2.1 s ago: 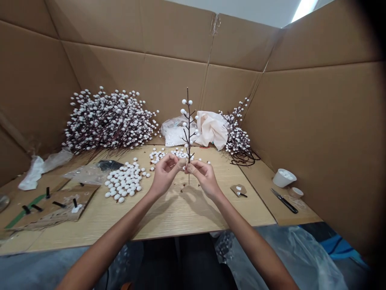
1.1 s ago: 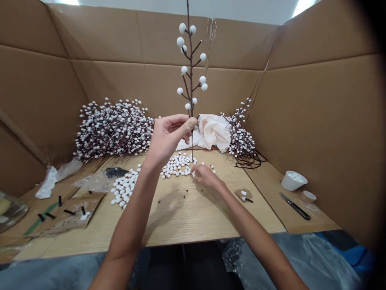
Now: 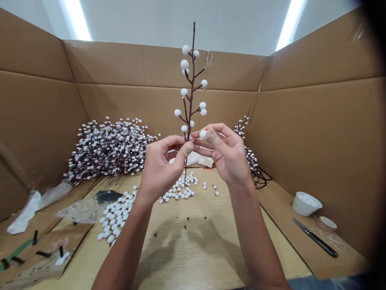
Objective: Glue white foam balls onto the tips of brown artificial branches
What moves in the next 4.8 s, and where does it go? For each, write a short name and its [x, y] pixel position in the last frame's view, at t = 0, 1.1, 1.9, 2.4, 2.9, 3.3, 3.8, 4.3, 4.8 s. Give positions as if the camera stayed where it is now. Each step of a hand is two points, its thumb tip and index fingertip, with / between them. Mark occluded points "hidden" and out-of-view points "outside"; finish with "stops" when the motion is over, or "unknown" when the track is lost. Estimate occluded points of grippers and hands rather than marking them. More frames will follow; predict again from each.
brown branch with white foam balls: [191, 105] [195, 106] [193, 111] [189, 110] [181, 103] [171, 104] [143, 111] [130, 115] [146, 126]
white foam ball: [203, 135] [199, 138] [198, 140] [194, 140] [190, 134] [180, 129] [146, 148] [139, 152] [146, 160]
left hand: [199, 147]/[195, 149] [196, 145]/[193, 152] [195, 145]/[192, 158] [191, 144]/[189, 156] [190, 139]/[188, 150] [177, 135]/[182, 138] [150, 126]/[152, 125] [146, 127]/[144, 131] [155, 133]/[151, 144]
right hand: [207, 132]/[207, 133] [202, 138]/[203, 136] [200, 141]/[199, 136] [195, 142]/[192, 136] [198, 139]/[191, 136] [173, 176]/[174, 175] [159, 182]/[160, 185] [158, 180]/[158, 185] [180, 172]/[179, 179]

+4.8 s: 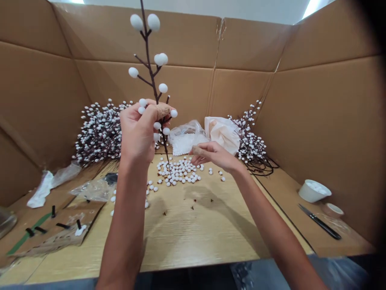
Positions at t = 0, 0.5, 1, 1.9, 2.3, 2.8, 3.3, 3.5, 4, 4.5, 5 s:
brown branch with white foam balls: [156, 97] [188, 108] [190, 107] [207, 117] [206, 119] [205, 122] [205, 123] [203, 121] [170, 102] [169, 105] [145, 122]
white foam ball: [157, 137] [175, 147] [174, 146] [183, 151] [188, 153] [188, 153] [188, 153] [189, 151] [173, 135] [171, 144] [168, 152]
white foam ball: hidden hidden [209, 127] [227, 114] [223, 117] [218, 120] [215, 121] [215, 118] [179, 93] [158, 100] hidden
left hand: [166, 108]/[163, 119] [194, 116]/[185, 130] [195, 124]/[190, 132] [211, 132]/[201, 139] [212, 132]/[204, 140] [218, 132]/[206, 142] [218, 132]/[206, 142] [216, 129]/[209, 137] [183, 108]/[182, 110] [131, 97]/[149, 96] [142, 98]/[144, 104]
right hand: [189, 155]/[187, 162] [194, 182]/[191, 180] [214, 127]/[205, 123] [233, 112]/[227, 112] [227, 115]/[220, 113] [222, 118]/[215, 118] [221, 119]/[212, 118] [222, 117]/[210, 114] [189, 178]/[184, 176] [177, 181]/[179, 176] [167, 196]/[170, 190]

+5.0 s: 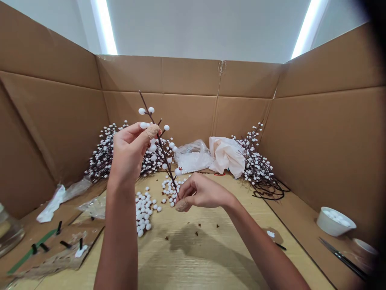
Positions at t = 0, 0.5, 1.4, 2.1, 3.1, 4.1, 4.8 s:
brown branch with white foam balls: [160, 145] [168, 148] [185, 164] [205, 170] [205, 168] [205, 166] [195, 171]
white foam ball: [177, 172] [182, 178] [190, 190] [214, 197] [210, 193] [209, 193] [204, 198]
white foam ball: hidden hidden hidden [224, 137] [219, 143] [217, 143] [202, 150]
left hand: [160, 127]/[160, 132] [171, 130]/[170, 137] [195, 144]/[193, 149] [218, 148]/[213, 149] [224, 149]/[214, 152] [222, 149]/[215, 151] [199, 137]/[196, 136]
right hand: [174, 215]/[177, 210] [178, 205]/[176, 205] unknown

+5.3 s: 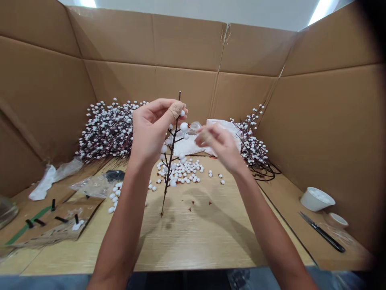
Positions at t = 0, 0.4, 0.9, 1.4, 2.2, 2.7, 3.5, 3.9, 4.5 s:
brown branch with white foam balls: [172, 153] [173, 155] [172, 159] [173, 159] [189, 163] [188, 165] [181, 171] [179, 172] [183, 169]
white foam ball: [173, 183] [174, 186] [172, 189] [173, 190] [181, 198] [179, 197] [176, 196] [177, 193] [182, 192]
white foam ball: [184, 126] [184, 130] [183, 132] [185, 134] hidden hidden hidden hidden hidden
white foam ball: hidden hidden [186, 153] [199, 125] [231, 119] [230, 123] [222, 127] [219, 128] [216, 127]
left hand: [186, 105]/[186, 109] [187, 110]/[189, 114] [188, 110]/[188, 113] [192, 110]/[191, 114] [221, 132]/[217, 133] [221, 136]/[217, 139] [214, 138]/[215, 141] [212, 136]/[213, 139] [211, 134]/[213, 136]
right hand: [199, 140]/[196, 139] [188, 184]/[187, 183] [188, 155]/[184, 151] [200, 127]/[193, 119] [229, 127]/[223, 115] [230, 132]/[227, 117] [220, 136]/[218, 125] [218, 135]/[215, 125] [214, 134]/[211, 122]

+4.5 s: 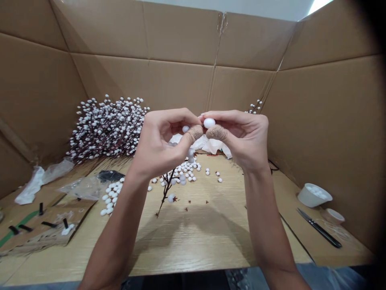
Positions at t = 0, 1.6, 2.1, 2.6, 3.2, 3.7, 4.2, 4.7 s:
brown branch with white foam balls: [173, 172] [92, 108] hidden hidden hidden hidden hidden hidden
left hand: [204, 132]/[206, 134] [187, 128]/[187, 133] unknown
right hand: [207, 131]/[203, 118] [81, 122]/[85, 127] [56, 120]/[63, 121] [75, 114]/[80, 111] [209, 97]/[214, 98] [253, 119]/[253, 123] [245, 108]/[245, 110] [246, 89]/[247, 90]

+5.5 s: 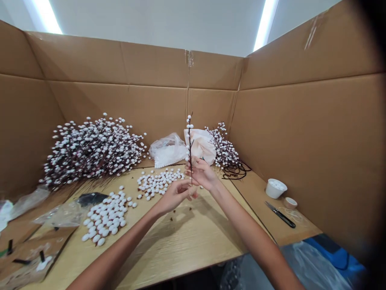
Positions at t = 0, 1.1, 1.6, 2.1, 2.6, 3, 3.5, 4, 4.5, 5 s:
brown branch with a few white foam balls: [191, 151] [174, 172] [177, 170] [176, 171] [176, 171] [176, 172] [176, 168] [180, 164] [184, 167] [185, 168]
small black glue applicator stick: [238, 214] [238, 214] [238, 214] [238, 214] [238, 214] [238, 214] [238, 214] [238, 214] [240, 212] [243, 207]
left hand: [199, 188]/[201, 187] [186, 206]/[188, 210] [185, 209]/[186, 217] [185, 210]/[187, 217] [185, 210]/[186, 218] [185, 209]/[187, 217] [186, 209]/[187, 214] [186, 212]/[188, 217] [188, 215]/[188, 217] [188, 215]/[188, 217]
right hand: [190, 164]/[192, 161] [178, 186]/[186, 197] [175, 192]/[181, 203] [175, 192]/[181, 201] [175, 193]/[181, 202] [175, 194]/[181, 203] [179, 183]/[185, 197] [238, 193]/[241, 194] [241, 214]/[241, 215] [243, 206]/[246, 211]

